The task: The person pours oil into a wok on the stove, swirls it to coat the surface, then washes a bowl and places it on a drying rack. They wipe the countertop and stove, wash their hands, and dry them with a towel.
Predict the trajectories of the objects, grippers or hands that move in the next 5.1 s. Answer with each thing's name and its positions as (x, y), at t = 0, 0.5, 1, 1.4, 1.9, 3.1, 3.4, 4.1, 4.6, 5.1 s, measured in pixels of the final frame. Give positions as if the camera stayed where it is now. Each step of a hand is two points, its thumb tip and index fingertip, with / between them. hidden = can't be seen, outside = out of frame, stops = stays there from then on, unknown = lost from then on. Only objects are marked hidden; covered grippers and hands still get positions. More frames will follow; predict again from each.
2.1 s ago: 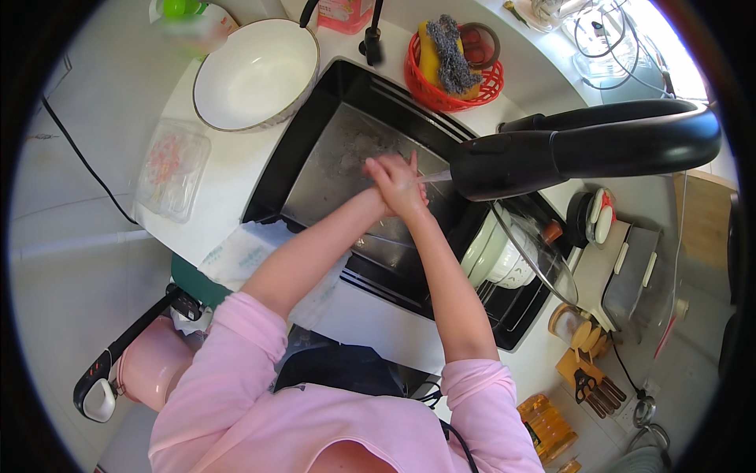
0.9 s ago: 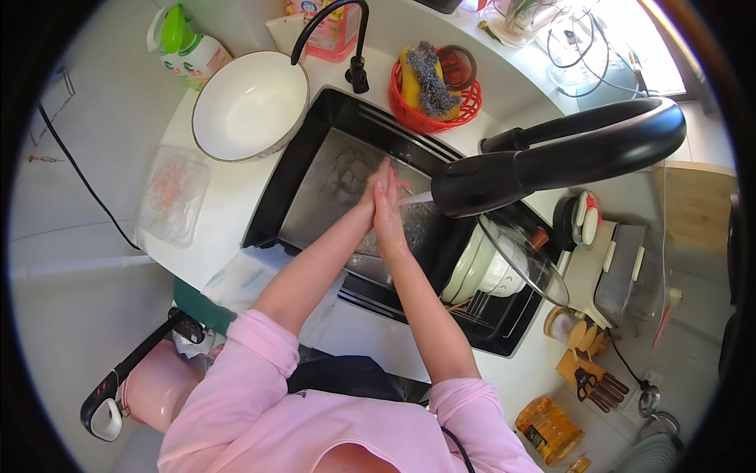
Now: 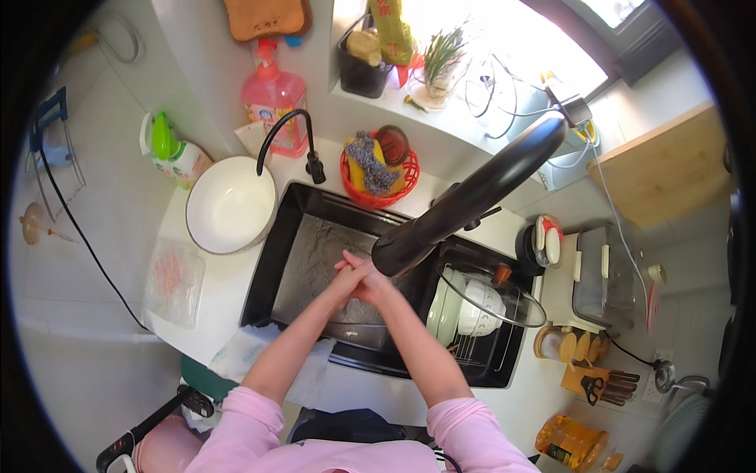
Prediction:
left hand: (363, 262)/(367, 262) (347, 257)/(352, 265) (351, 252)/(355, 244) (353, 240)/(358, 241) (348, 236)/(359, 241) (356, 248)/(363, 250) (369, 249)/(374, 251) (386, 276)/(378, 265) (356, 248)/(355, 237) (350, 242)/(364, 243)
right hand: (345, 253)/(334, 266) (348, 255)/(345, 260) (356, 245)/(350, 236) (332, 258)/(347, 241) (350, 234)/(334, 240) (345, 239)/(342, 242) (331, 259)/(342, 249) (369, 241)/(353, 241) (365, 234)/(354, 231) (338, 245)/(347, 247)

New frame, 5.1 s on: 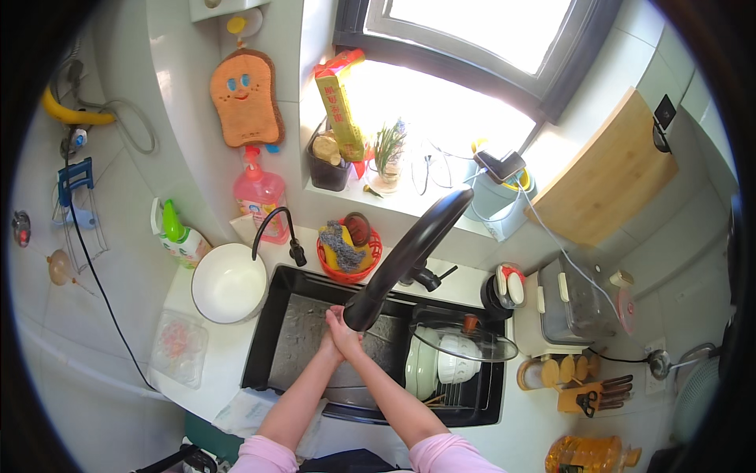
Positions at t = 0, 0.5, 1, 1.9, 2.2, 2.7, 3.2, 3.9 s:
left hand: (339, 313)/(351, 313) (348, 303)/(364, 308) (349, 304)/(365, 307) (335, 314)/(345, 317) (347, 308)/(358, 312) (374, 328)/(386, 314) (351, 340)/(371, 326) (352, 365)/(350, 359)
right hand: (328, 316)/(337, 318) (347, 303)/(340, 305) (353, 303)/(343, 309) (334, 324)/(338, 325) (340, 307)/(343, 311) (433, 272)/(457, 266) (439, 259)/(450, 251) (337, 347)/(324, 341)

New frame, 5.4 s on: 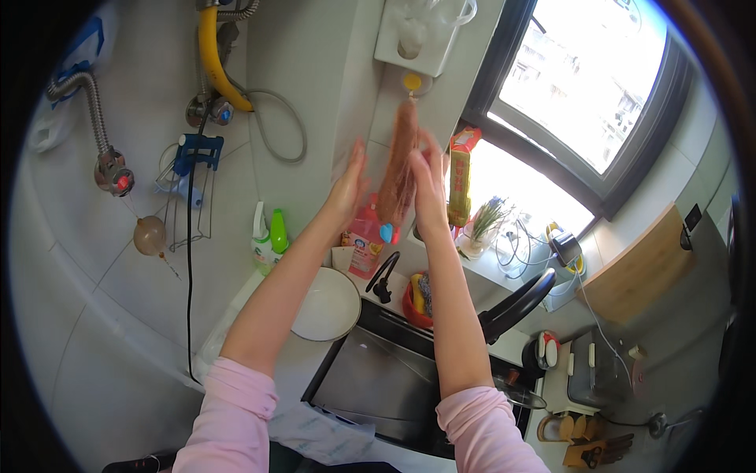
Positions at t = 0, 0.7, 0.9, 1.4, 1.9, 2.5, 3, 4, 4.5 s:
toast-shaped orange and brown hand towel: (399, 166) (407, 158) (402, 153) (404, 160) (381, 153) (385, 158) stops
left hand: (368, 163)/(369, 153) (376, 152)/(388, 130) (373, 149)/(387, 138) (380, 127)/(383, 113) (329, 186)/(374, 168) (357, 419)/(363, 411) outside outside outside/(361, 471)
right hand: (409, 159)/(427, 141) (415, 152)/(400, 130) (379, 150)/(377, 127) (429, 154)/(412, 147) (419, 150)/(388, 147) (441, 461)/(433, 447) outside outside outside

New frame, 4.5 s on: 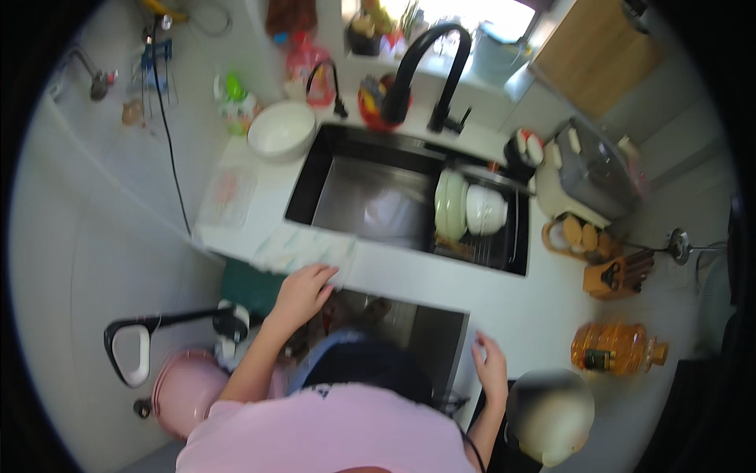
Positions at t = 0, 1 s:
left hand: (327, 285)/(331, 269) (481, 17)/(474, 5)
right hand: (474, 344)/(479, 329) (505, 56)/(514, 60)

